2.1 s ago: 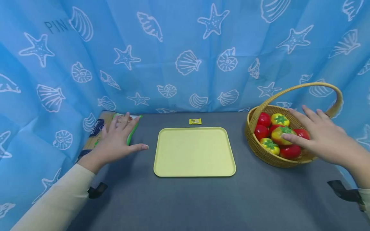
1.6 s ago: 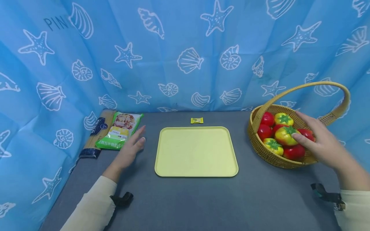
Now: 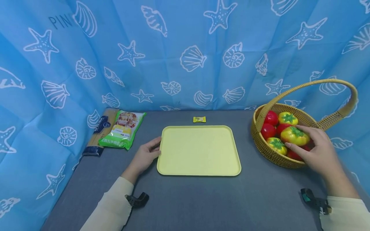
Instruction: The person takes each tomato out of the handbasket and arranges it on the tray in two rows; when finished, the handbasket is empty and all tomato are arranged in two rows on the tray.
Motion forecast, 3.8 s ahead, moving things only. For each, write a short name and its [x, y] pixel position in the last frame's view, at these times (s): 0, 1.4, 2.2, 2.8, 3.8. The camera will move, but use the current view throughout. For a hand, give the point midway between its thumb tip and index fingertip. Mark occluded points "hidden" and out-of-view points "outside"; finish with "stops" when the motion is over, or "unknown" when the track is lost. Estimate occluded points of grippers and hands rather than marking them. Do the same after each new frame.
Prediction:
yellow-red tomato: [294, 136] [284, 132] [229, 143] [204, 141] [179, 132]
right hand: [295, 135] [285, 136] [230, 146] [204, 143] [179, 132]

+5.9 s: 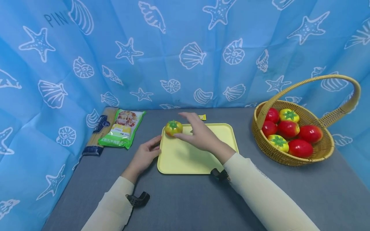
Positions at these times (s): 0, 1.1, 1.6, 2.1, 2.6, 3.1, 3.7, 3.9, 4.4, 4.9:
yellow-red tomato: [278, 143] [278, 143] [278, 143] [278, 143] [278, 143] [278, 143] [278, 142] [279, 142] [280, 141] [288, 133]
right hand: [181, 124] [242, 133] [283, 125] [308, 117] [309, 120] [292, 127] [278, 143] [277, 143] [278, 140] [286, 130]

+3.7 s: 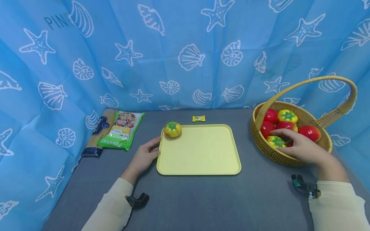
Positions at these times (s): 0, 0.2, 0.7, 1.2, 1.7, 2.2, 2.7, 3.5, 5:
yellow-red tomato: [276, 142] [277, 142] [278, 141] [285, 133] [276, 131] [245, 136] [220, 137] [195, 129] [187, 127]
right hand: [276, 143] [276, 143] [276, 140] [284, 131] [276, 130] [243, 138] [217, 137] [195, 129] [188, 125]

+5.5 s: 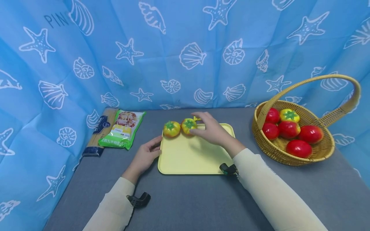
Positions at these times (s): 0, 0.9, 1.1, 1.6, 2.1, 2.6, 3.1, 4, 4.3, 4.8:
yellow-red tomato: [299, 148] [299, 148] [299, 148] [299, 148] [299, 148] [299, 148] [299, 148] [291, 144] [290, 136] [286, 128]
right hand: [194, 122] [228, 132] [243, 132] [272, 125] [291, 120] [293, 123] [289, 129] [289, 145] [289, 133] [286, 125]

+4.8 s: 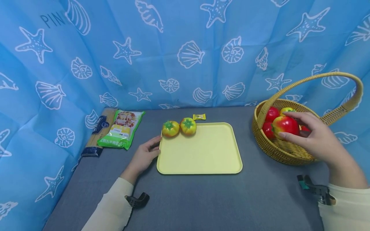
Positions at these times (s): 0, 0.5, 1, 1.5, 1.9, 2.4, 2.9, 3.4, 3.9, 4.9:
yellow-red tomato: [285, 127] [271, 126] [244, 132] [223, 131] [211, 126] [208, 129] stops
right hand: [286, 124] [273, 125] [247, 130] [227, 131] [216, 126] [210, 129] [209, 126] [210, 126] [217, 121] [284, 116]

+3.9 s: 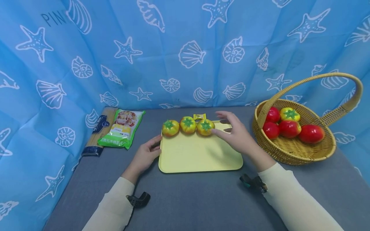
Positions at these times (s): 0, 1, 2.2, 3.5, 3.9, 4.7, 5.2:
yellow-red tomato: [271, 130] [271, 130] [271, 130] [273, 131] [275, 126] [303, 111] [312, 106]
right hand: [218, 121] [285, 116] [275, 122] [269, 132] [275, 125] [303, 107] [314, 104]

